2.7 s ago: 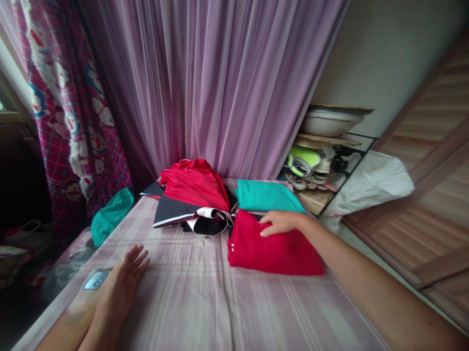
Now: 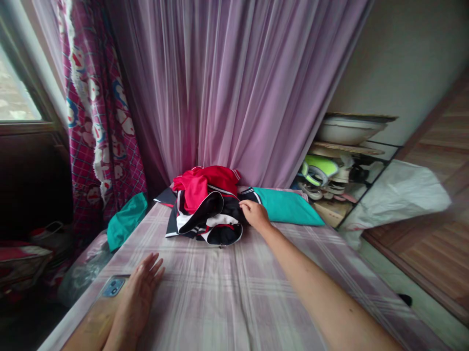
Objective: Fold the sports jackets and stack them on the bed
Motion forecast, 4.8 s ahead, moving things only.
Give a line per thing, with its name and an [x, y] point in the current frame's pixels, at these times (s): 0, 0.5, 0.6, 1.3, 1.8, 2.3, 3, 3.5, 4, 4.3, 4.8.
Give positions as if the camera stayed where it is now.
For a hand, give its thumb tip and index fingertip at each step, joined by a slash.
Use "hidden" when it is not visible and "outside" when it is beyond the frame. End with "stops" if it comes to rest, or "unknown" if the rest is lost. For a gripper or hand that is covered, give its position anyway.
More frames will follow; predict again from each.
red sports jacket with navy and white trim: [211, 193] [211, 193] [211, 193] [211, 193] [211, 193] [211, 193] [211, 193] [211, 193] [211, 193] [211, 193] [236, 195]
teal sports jacket: [288, 207] [288, 207] [293, 206] [295, 283] [342, 342] [321, 339] [224, 94] [214, 204] [214, 204] [214, 204] [205, 195]
left hand: [144, 262]/[154, 256] [148, 262]/[154, 257] [147, 262]/[153, 256] [148, 261]/[155, 256] [149, 261]/[154, 256] [148, 261]/[155, 256] [145, 261]/[154, 255] [144, 262]/[154, 256] [168, 233]/[162, 225] [258, 202]/[254, 187] [232, 201]/[230, 198]
right hand: [244, 207]/[238, 206] [277, 214]/[276, 213] [286, 206]/[286, 206] [279, 239]/[276, 226] [293, 250]/[305, 259] [288, 272]/[283, 253] [242, 74]/[255, 70] [228, 246]/[222, 242] [291, 260]/[280, 258] stops

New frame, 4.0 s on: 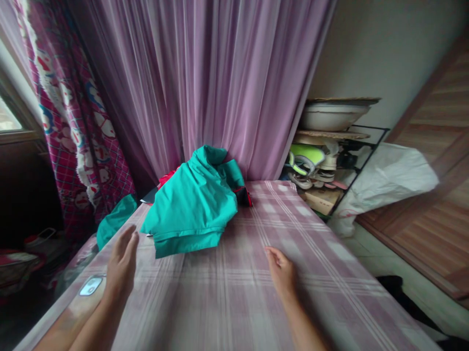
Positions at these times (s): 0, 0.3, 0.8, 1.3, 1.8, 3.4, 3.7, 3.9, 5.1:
red sports jacket with navy and white trim: [167, 179] [167, 179] [221, 191] [216, 193] [214, 195] [174, 187] stops
teal sports jacket: [196, 202] [196, 202] [184, 193] [180, 194] [176, 195] [192, 283] [207, 266] [245, 271] [288, 264]
left hand: [138, 232]/[136, 225] [235, 196]/[232, 181] [216, 196]/[215, 194] [214, 203]/[212, 200] [217, 202]/[211, 197] [219, 337]/outside [195, 320]/[200, 300] [168, 285]/[164, 261] [208, 238]/[206, 215]

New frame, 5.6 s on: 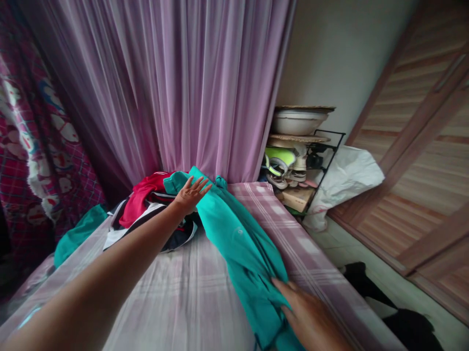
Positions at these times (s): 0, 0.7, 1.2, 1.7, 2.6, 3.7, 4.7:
teal sports jacket: [242, 249] [263, 251] [238, 220] [184, 190] [178, 237] [172, 216] [192, 241]
left hand: [196, 207]/[212, 187] [193, 206]/[200, 205] [82, 177]/[99, 154] [83, 108]/[71, 99] [209, 307]/[213, 264] [215, 189]/[218, 192] [131, 313]/[142, 279]
right hand: [287, 309]/[268, 279] [328, 267]/[308, 251] [390, 229]/[346, 200] [358, 124]/[341, 106] [255, 257]/[254, 258] [254, 217]/[249, 215] [271, 247]/[275, 228]

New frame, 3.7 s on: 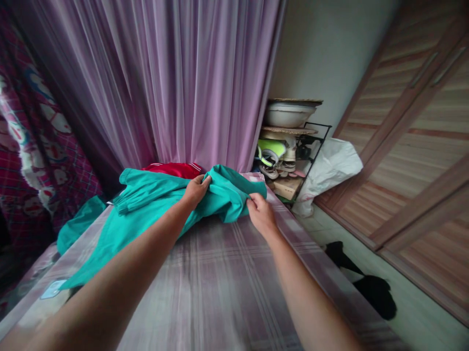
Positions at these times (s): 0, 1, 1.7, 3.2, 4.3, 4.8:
teal sports jacket: [172, 202] [190, 227] [212, 241] [202, 233] [205, 232] [209, 248]
left hand: [211, 177]/[213, 180] [140, 286]/[147, 259] [174, 310]/[178, 303] [165, 174]/[162, 175] [168, 289]/[167, 264] [157, 285]/[157, 265]
right hand: [245, 200]/[241, 200] [261, 229]/[265, 213] [292, 224]/[290, 216] [256, 238]/[253, 233] [283, 268]/[291, 252] [306, 274]/[300, 265]

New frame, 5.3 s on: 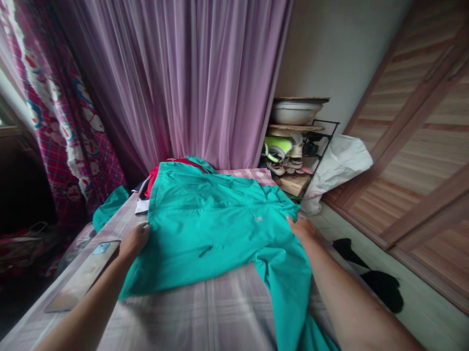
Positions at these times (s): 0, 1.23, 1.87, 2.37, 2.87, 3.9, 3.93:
teal sports jacket: [216, 226] [210, 225] [211, 221] [209, 220] [206, 219] [204, 213] [204, 213]
right hand: [289, 216]/[293, 221] [279, 232]/[278, 224] [309, 294]/[277, 261] unknown

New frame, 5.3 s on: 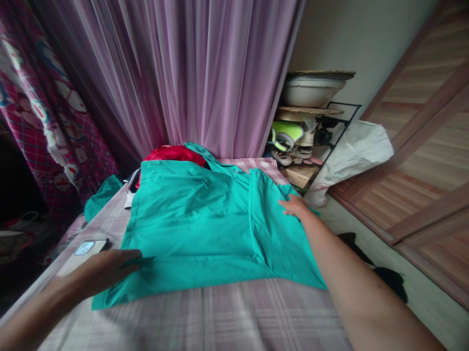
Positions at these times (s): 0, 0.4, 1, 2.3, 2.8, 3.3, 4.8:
teal sports jacket: [216, 226] [214, 220] [209, 216] [214, 223] [213, 227] [206, 229] [206, 224]
left hand: [138, 261]/[141, 259] [131, 259]/[136, 256] [142, 247]/[140, 247] [164, 264]/[165, 251] [173, 260]/[175, 244] [173, 262]/[174, 245] [187, 263]/[192, 247]
right hand: [280, 200]/[283, 199] [281, 174]/[280, 174] [294, 217]/[297, 218] [304, 230]/[301, 224] [270, 175]/[276, 179] [252, 172]/[254, 165] [256, 247]/[253, 237]

